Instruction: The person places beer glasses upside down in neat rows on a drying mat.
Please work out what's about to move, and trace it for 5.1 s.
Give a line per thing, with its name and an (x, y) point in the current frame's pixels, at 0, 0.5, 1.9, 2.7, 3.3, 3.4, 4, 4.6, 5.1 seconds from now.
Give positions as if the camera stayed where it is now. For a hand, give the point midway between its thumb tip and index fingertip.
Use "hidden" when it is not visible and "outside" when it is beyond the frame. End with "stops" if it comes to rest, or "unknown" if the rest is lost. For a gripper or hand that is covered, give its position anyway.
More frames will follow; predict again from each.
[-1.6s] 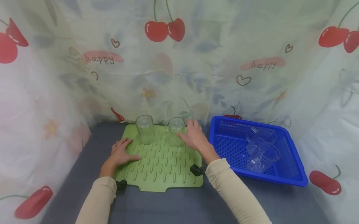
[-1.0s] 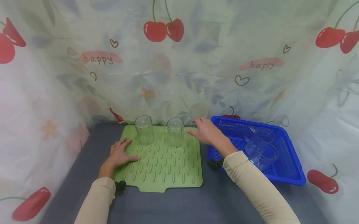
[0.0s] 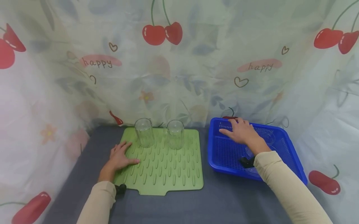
clear glass beer mug: (264, 138) (264, 138) (256, 141) (249, 130) (237, 124) (235, 123) (223, 122) (205, 129) (190, 136)
right hand: (223, 125) (239, 126) (250, 130) (243, 120) (235, 114) (234, 113) (227, 112) (213, 120) (200, 125)

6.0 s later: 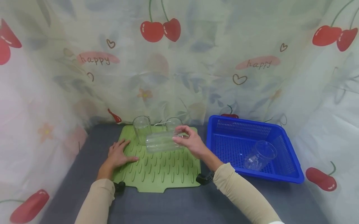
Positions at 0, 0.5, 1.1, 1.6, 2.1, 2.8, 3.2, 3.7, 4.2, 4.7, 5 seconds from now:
clear glass beer mug: (164, 142) (156, 146) (149, 151) (146, 150) (144, 147) (145, 148) (144, 149) (141, 150) stops
left hand: (136, 147) (136, 146) (129, 134) (137, 135) (139, 136) (139, 139) (140, 139) (140, 139) (135, 135) (124, 137) (125, 144)
right hand: (175, 133) (165, 138) (158, 142) (156, 140) (155, 138) (157, 141) (150, 146) (144, 150) stops

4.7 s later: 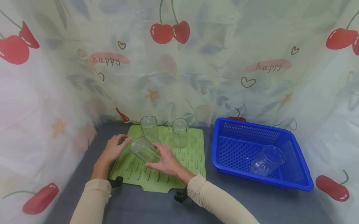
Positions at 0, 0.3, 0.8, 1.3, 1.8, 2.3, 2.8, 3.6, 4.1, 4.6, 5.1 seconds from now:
left hand: (131, 136) (132, 143) (133, 147) stops
right hand: (150, 152) (149, 152) (147, 152) (147, 153) (148, 153) (149, 152) (155, 148) (168, 136) (182, 132) (201, 126) (223, 124)

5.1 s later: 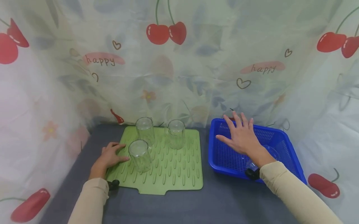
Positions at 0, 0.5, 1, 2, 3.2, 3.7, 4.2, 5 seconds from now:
clear glass beer mug: (264, 159) (264, 159) (264, 159) (263, 162) (246, 146) (239, 136) (231, 132) (216, 134)
right hand: (220, 125) (243, 128) (250, 136) (250, 148) (245, 138) (245, 130) (239, 126) (224, 127)

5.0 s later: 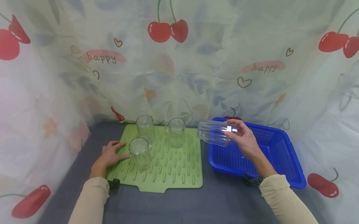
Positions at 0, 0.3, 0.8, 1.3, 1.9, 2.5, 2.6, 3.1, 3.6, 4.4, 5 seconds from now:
clear glass beer mug: (217, 132) (211, 134) (200, 138) (189, 142) (181, 147) (177, 149) (176, 150) (174, 149) (171, 147) stops
right hand: (225, 126) (219, 128) (208, 132) (198, 135) (189, 140) (185, 142) (185, 143) (184, 141) (181, 139) (181, 138) (176, 142)

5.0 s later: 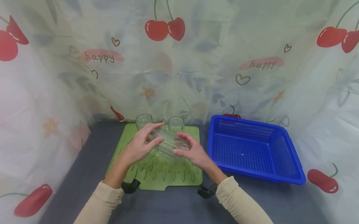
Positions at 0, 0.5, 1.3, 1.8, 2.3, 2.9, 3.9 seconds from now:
clear glass beer mug: (169, 144) (169, 146) (173, 148) (176, 146) (177, 149) (174, 150) (174, 152)
left hand: (165, 130) (169, 135) (158, 128) (138, 122) (133, 127) (133, 138) (133, 147)
right hand: (175, 141) (172, 144) (172, 152) (175, 147) (176, 148) (174, 151) (174, 152)

